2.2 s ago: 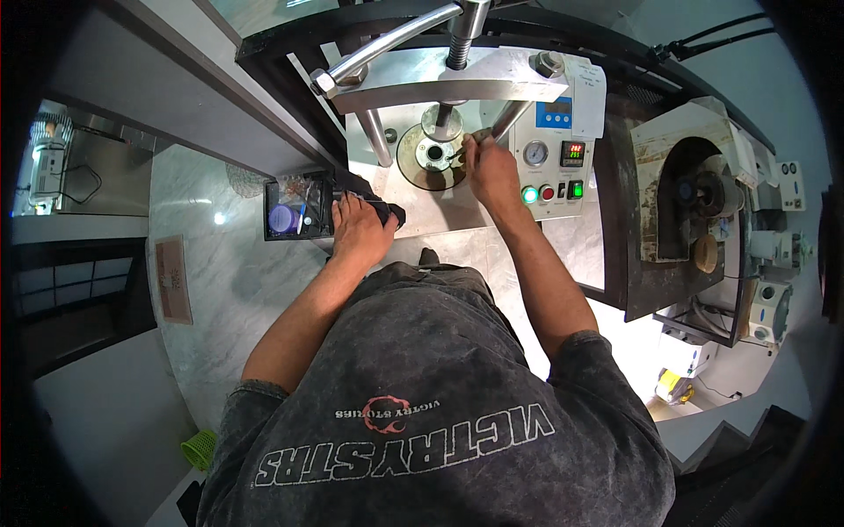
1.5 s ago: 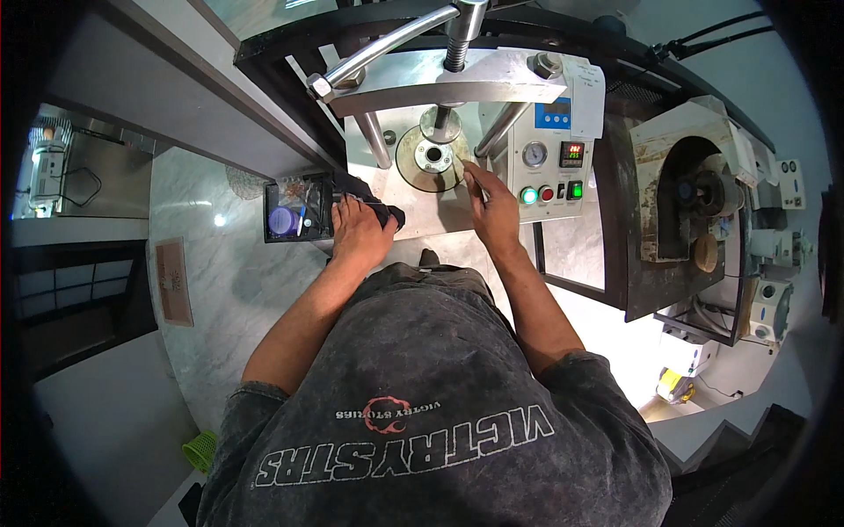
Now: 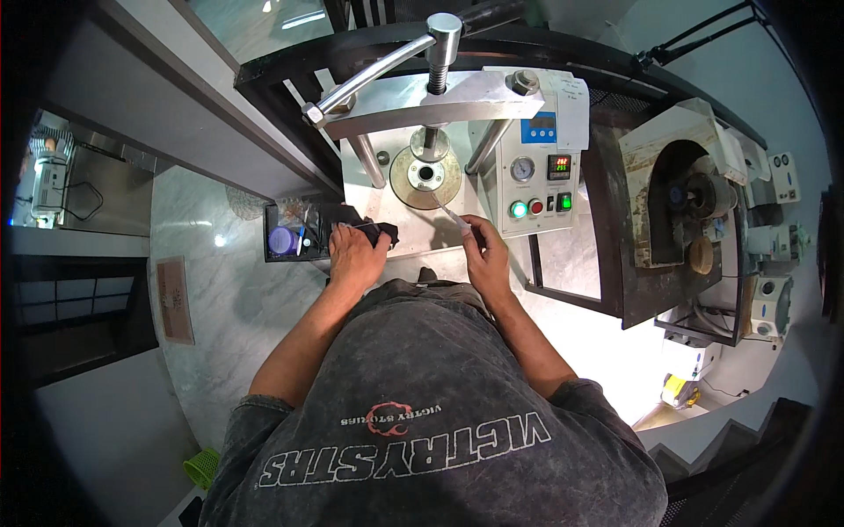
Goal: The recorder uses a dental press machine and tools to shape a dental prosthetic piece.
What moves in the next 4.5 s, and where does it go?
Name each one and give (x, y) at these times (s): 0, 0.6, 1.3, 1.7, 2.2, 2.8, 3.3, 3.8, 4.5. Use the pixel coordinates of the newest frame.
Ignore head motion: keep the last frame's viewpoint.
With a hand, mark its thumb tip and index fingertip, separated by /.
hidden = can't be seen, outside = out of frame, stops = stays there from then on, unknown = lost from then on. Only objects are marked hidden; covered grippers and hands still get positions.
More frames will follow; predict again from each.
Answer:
thin metal spatula: (454, 217) (473, 216) (467, 187) (456, 177) (454, 180) (440, 189) (436, 190) (448, 193) (450, 185)
left hand: (382, 236)/(348, 228) (369, 231)/(340, 214) (368, 252)/(358, 214) (366, 251)/(357, 219) (365, 243)/(350, 215) stops
right hand: (466, 230)/(464, 221) (478, 225)/(478, 217) (476, 203)/(474, 182) (467, 191)/(462, 170) (462, 195)/(456, 177) (454, 199)/(449, 182) (449, 204)/(442, 184) (454, 202)/(448, 184) (461, 204)/(455, 182)

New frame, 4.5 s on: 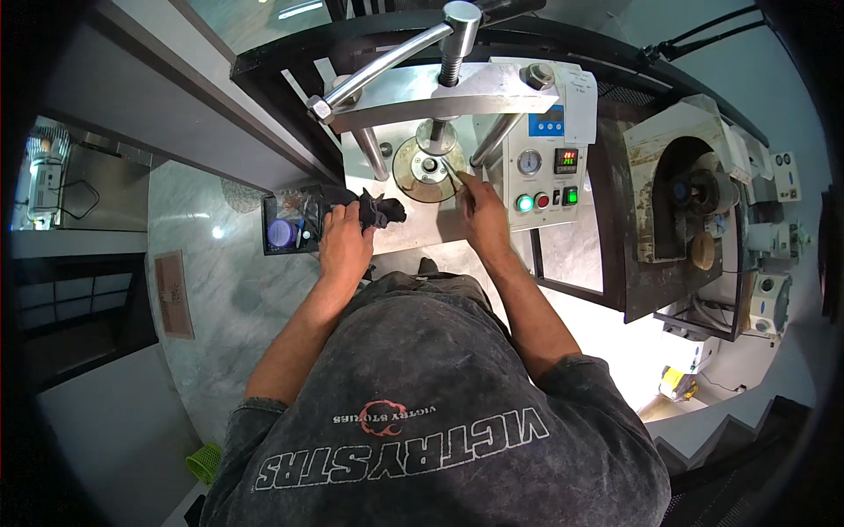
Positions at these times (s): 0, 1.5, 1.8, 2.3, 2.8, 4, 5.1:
thin metal spatula: (454, 177) (440, 176) (457, 174) (451, 199) (423, 202) (413, 206) (415, 213)
left hand: (369, 229)/(354, 203) (368, 229)/(352, 202) (370, 229)/(354, 202) (366, 224)/(347, 200) (392, 194)/(376, 185) (388, 191)/(377, 180) (390, 191)/(379, 178)
right hand: (465, 196)/(460, 173) (446, 180)/(451, 174) (455, 181)/(460, 171) (448, 199)/(455, 183) (422, 220)/(431, 201) (413, 231)/(420, 208) (418, 233)/(421, 208)

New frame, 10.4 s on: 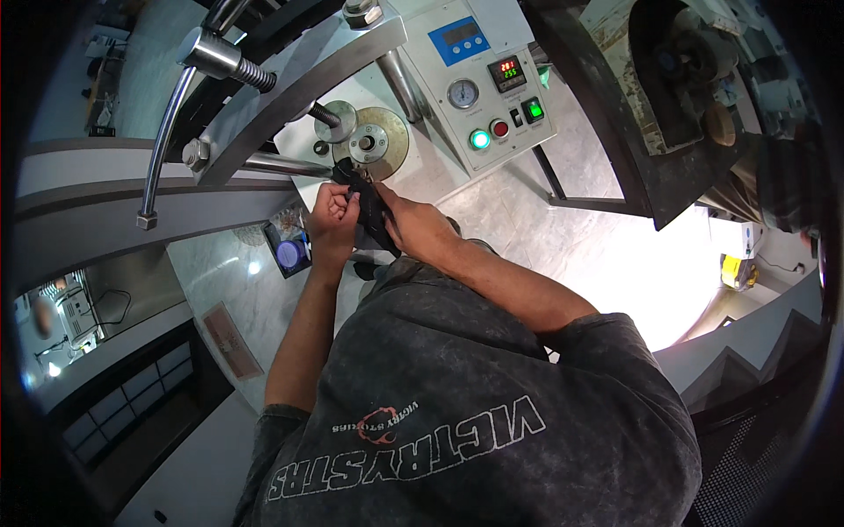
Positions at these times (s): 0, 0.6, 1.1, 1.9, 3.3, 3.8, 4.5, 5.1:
black cloth: (368, 207) (364, 205) (363, 206) (366, 199) (360, 205) (348, 207) (362, 200) (358, 201)
left hand: (355, 195)/(349, 190) (349, 192)/(341, 185) (349, 194)/(343, 190) (350, 188)/(341, 173) (340, 195)/(332, 185) (326, 200)/(318, 193) (343, 188)/(336, 177) (339, 194)/(328, 184)

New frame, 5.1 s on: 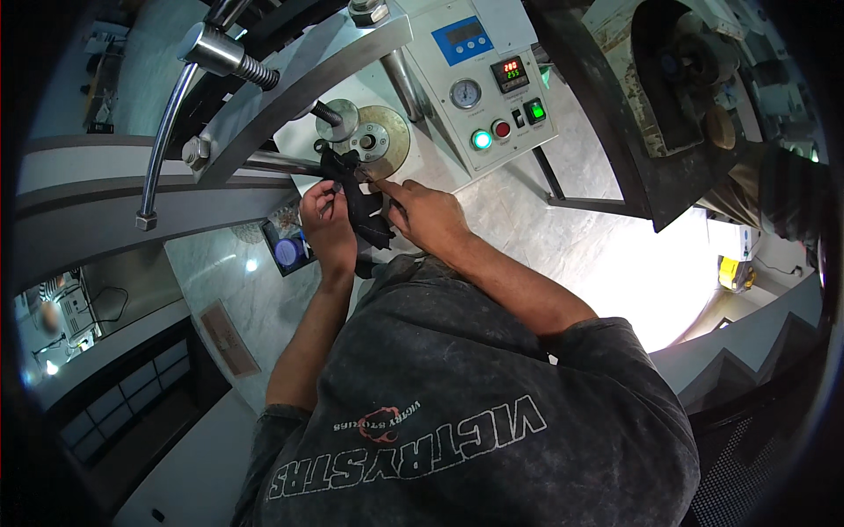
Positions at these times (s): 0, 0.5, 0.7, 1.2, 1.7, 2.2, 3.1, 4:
black cloth: (359, 200) (358, 201) (358, 201) (366, 197) (360, 203) (350, 195) (342, 252) (346, 234)
thin metal spatula: (378, 188) (385, 187) (384, 187) (389, 188) (387, 196) (385, 184) (549, 111) (375, 200)
left hand: (339, 192)/(329, 183) (337, 192)/(329, 183) (337, 192)/(328, 184) (351, 184)/(347, 172) (340, 190)/(332, 183) (328, 188)/(322, 179) (325, 241)/(328, 222) (333, 235)/(340, 216)
right hand: (394, 211)/(382, 180) (396, 206)/(384, 177) (397, 204)/(389, 179) (400, 206)/(394, 184) (397, 211)/(388, 181) (401, 208)/(396, 180) (502, 129)/(545, 116) (396, 199)/(398, 217)

